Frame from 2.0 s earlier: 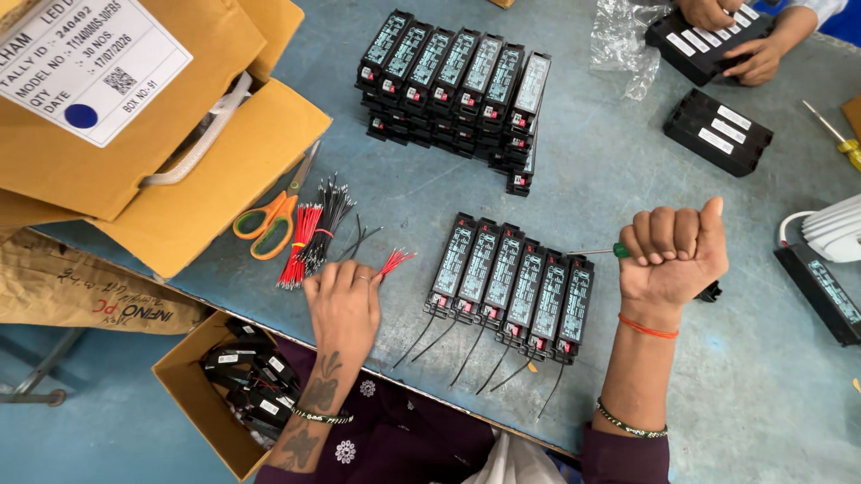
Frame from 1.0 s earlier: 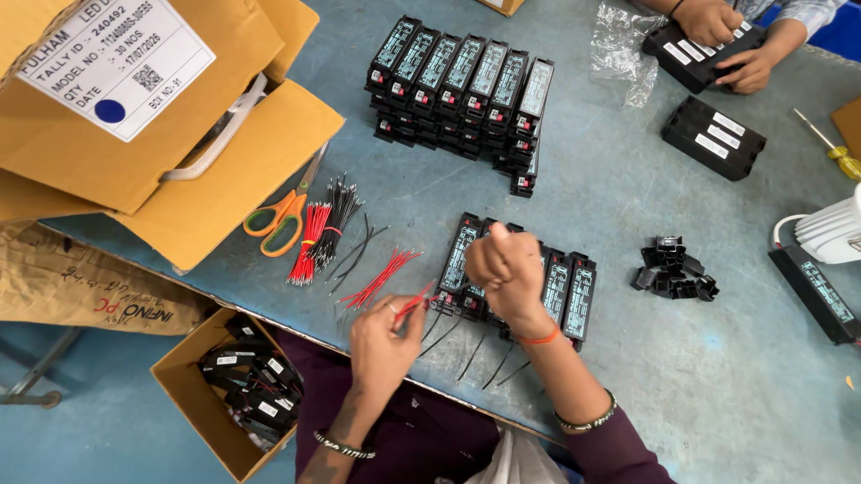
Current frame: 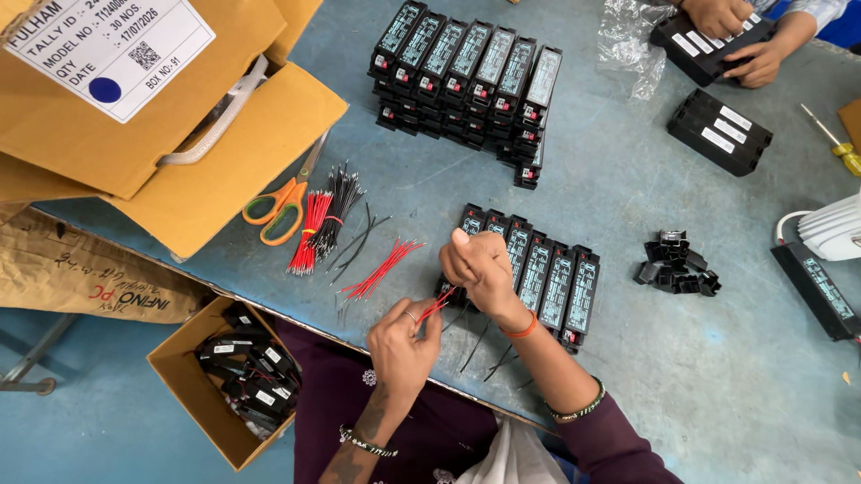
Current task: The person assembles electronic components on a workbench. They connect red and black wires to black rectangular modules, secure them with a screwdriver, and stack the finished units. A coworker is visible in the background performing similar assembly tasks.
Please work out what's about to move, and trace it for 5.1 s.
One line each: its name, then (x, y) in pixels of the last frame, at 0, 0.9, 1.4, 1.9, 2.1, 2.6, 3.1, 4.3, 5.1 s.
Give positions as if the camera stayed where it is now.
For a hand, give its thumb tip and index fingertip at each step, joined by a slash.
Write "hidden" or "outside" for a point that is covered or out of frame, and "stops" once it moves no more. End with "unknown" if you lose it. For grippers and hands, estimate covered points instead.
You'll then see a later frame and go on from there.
green-handled screwdriver: (456, 277) (452, 278) hidden hidden hidden hidden hidden hidden (510, 290)
short red wire: (433, 308) (417, 305) (425, 312) (450, 304) (451, 304) (441, 301) (441, 304) (436, 310) (436, 310)
short red wire: hidden hidden hidden (447, 320) (436, 322) (460, 324) (476, 331) (459, 321) (466, 305)
left hand: (434, 309)/(432, 301) (404, 309)/(415, 302) (418, 312)/(423, 303) (447, 306)/(451, 291) (442, 309)/(442, 304) (456, 309)/(455, 301) (465, 312)/(460, 312) (428, 322)/(434, 315) (486, 321)/(478, 325)
right hand: (463, 233)/(482, 276) (467, 236)/(483, 281) (504, 221)/(513, 272) (516, 233)/(525, 283) (517, 233)/(526, 283) (515, 236)/(522, 286) (504, 240)/(518, 289) (534, 231)/(542, 281) (523, 248)/(541, 295)

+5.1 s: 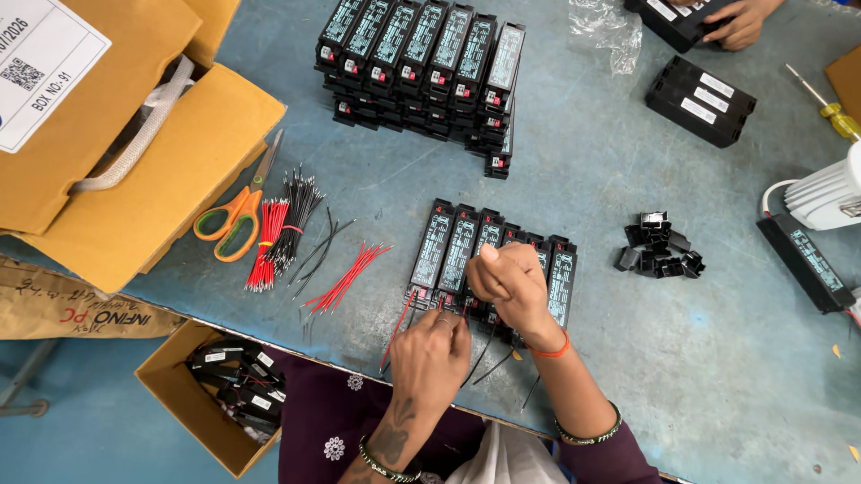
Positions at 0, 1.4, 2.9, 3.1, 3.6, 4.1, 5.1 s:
green-handled screwdriver: (482, 292) (481, 290) (489, 301) (488, 301) (480, 292) (482, 287) (521, 290)
left hand: (462, 322)/(455, 326) (468, 311)/(463, 310) (466, 329)/(464, 313) (466, 334)/(464, 311) (461, 329)/(464, 309) (467, 326)/(468, 307) (430, 321)/(440, 308)
right hand: (491, 247)/(515, 293) (499, 258)/(514, 305) (513, 263)/(526, 308) (512, 263)/(525, 309) (499, 264)/(517, 309) (500, 259)/(518, 306) (477, 295)/(480, 291)

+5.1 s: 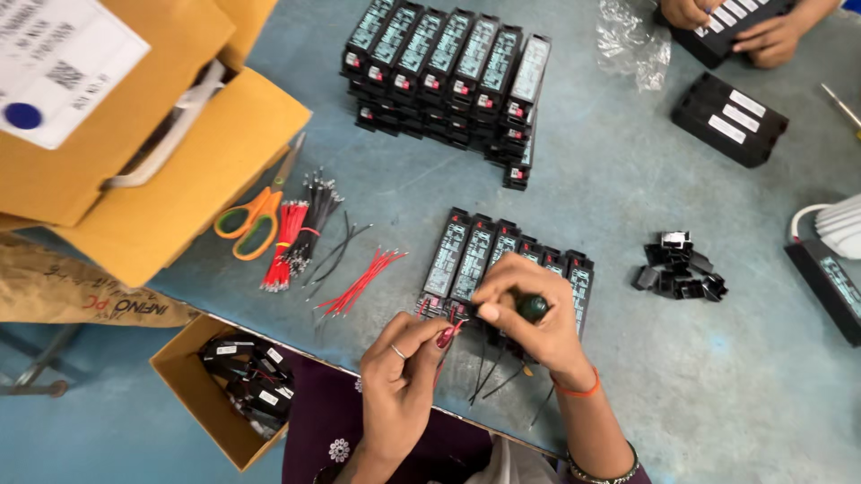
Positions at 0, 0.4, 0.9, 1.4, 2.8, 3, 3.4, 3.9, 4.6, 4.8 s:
green-handled screwdriver: (529, 307) (506, 311) (509, 307) (504, 303) hidden hidden hidden hidden hidden hidden
short red wire: (453, 332) (439, 336) (447, 331) (448, 313) (446, 348) stops
short red wire: hidden hidden hidden hidden hidden (420, 359) (422, 342) (434, 340) (454, 337) (467, 326)
left hand: (436, 335)/(446, 323) (425, 333)/(434, 318) (432, 340)/(434, 325) (466, 330)/(462, 328) (412, 328)/(418, 300) (371, 286)/(373, 275) (429, 343)/(413, 346) (425, 360)/(424, 344) (442, 352)/(438, 341) (461, 338)/(459, 329)
right hand: (484, 311)/(487, 306) (454, 320)/(455, 315) (469, 301)/(475, 303) (542, 262)/(532, 313) (516, 266)/(518, 311) stops

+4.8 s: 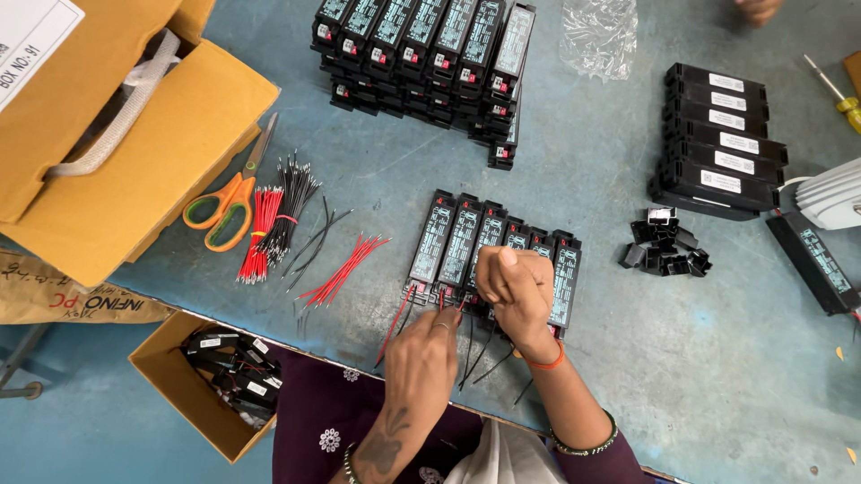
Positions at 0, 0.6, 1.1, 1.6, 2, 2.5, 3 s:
green-handled screwdriver: hidden hidden hidden (507, 277) (527, 286) hidden hidden
left hand: (454, 321)/(452, 312) (465, 311)/(459, 323) (468, 329)/(460, 309) (347, 265)/(340, 262) (449, 325)/(449, 323) (487, 338)/(483, 329) (488, 335)/(486, 328)
right hand: (511, 253)/(511, 299) (512, 253)/(512, 299) (516, 250)/(517, 296) (566, 234)/(551, 285) (579, 250)/(570, 301) (550, 281)/(553, 325) (546, 282)/(551, 326)

